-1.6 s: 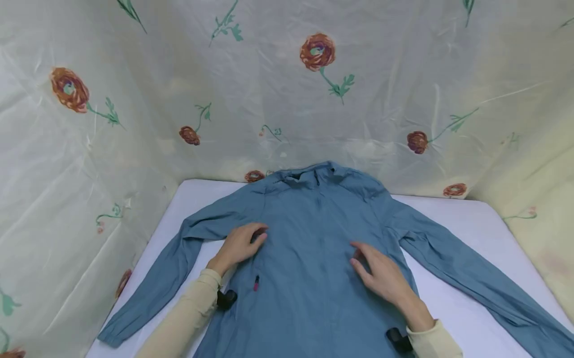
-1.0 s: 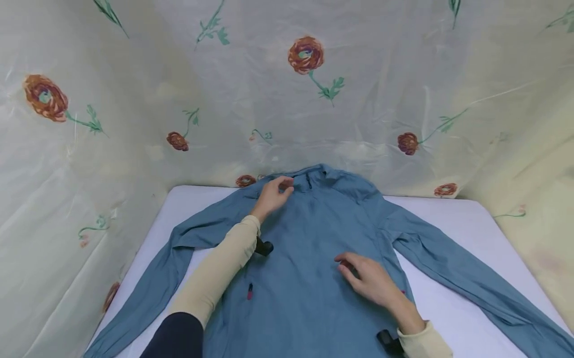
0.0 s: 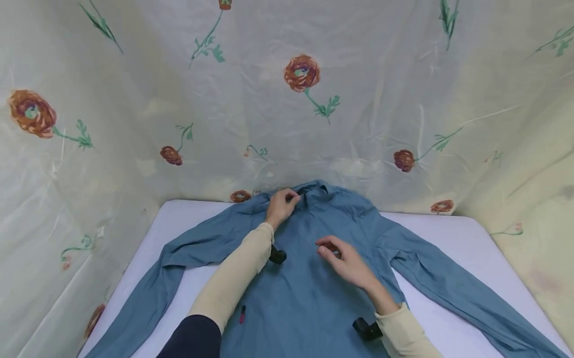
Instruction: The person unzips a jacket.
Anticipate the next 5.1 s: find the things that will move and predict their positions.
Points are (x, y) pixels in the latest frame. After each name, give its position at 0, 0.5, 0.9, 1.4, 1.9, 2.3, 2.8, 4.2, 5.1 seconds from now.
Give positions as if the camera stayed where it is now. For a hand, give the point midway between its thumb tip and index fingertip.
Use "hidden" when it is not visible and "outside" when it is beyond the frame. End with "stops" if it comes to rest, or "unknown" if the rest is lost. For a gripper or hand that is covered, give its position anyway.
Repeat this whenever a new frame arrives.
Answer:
right hand: (326, 241) (315, 206) (315, 199) (316, 200) (313, 200) (312, 201) (313, 201) (312, 206) (312, 210)

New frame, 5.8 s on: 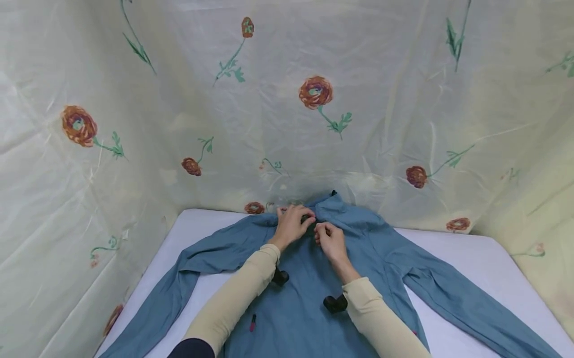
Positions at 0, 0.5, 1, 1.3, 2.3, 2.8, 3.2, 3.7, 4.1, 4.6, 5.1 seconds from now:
right hand: (325, 224) (325, 224) (325, 226) (325, 228) (325, 231) (323, 235) (326, 233) (326, 234) (326, 235) (325, 239) (325, 242)

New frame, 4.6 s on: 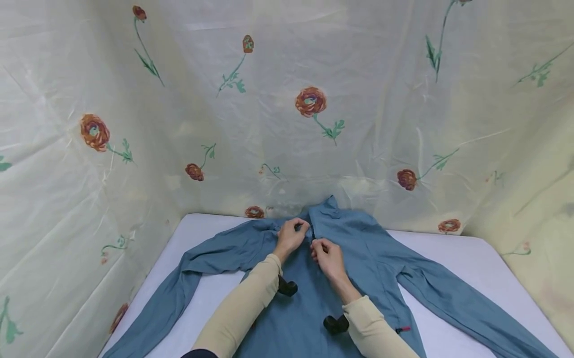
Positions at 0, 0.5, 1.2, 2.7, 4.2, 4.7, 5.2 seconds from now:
left hand: (318, 221) (317, 220) (323, 227) (316, 233) (319, 234) (325, 256) (327, 254)
right hand: (322, 239) (322, 242) (323, 245) (320, 260) (325, 269) stops

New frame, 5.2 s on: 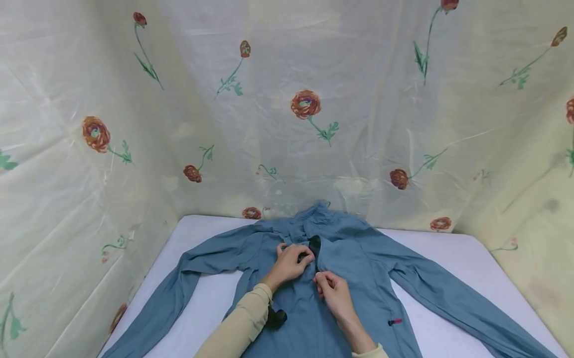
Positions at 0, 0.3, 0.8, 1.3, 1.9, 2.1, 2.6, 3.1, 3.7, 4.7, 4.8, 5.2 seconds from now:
left hand: (323, 252) (322, 251) (320, 249) (315, 247) (310, 245) (307, 244) (322, 264) (318, 262) (314, 258) (317, 266) (317, 264) (315, 258)
right hand: (324, 269) (324, 271) (323, 273) (322, 276) (320, 278) (320, 279) (321, 279) (320, 278) (319, 280) stops

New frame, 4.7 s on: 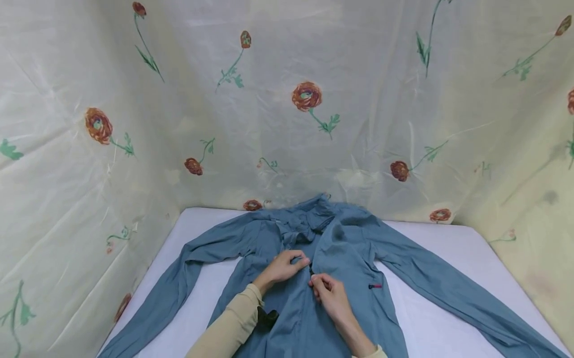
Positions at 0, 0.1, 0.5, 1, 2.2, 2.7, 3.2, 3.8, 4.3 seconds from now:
left hand: (317, 257) (317, 256) (315, 249) (312, 245) (320, 268) (317, 272) (315, 276) (319, 299) (315, 294)
right hand: (320, 272) (320, 272) (319, 274) (318, 274) (319, 281) (319, 290) (322, 304) (322, 312) (322, 317)

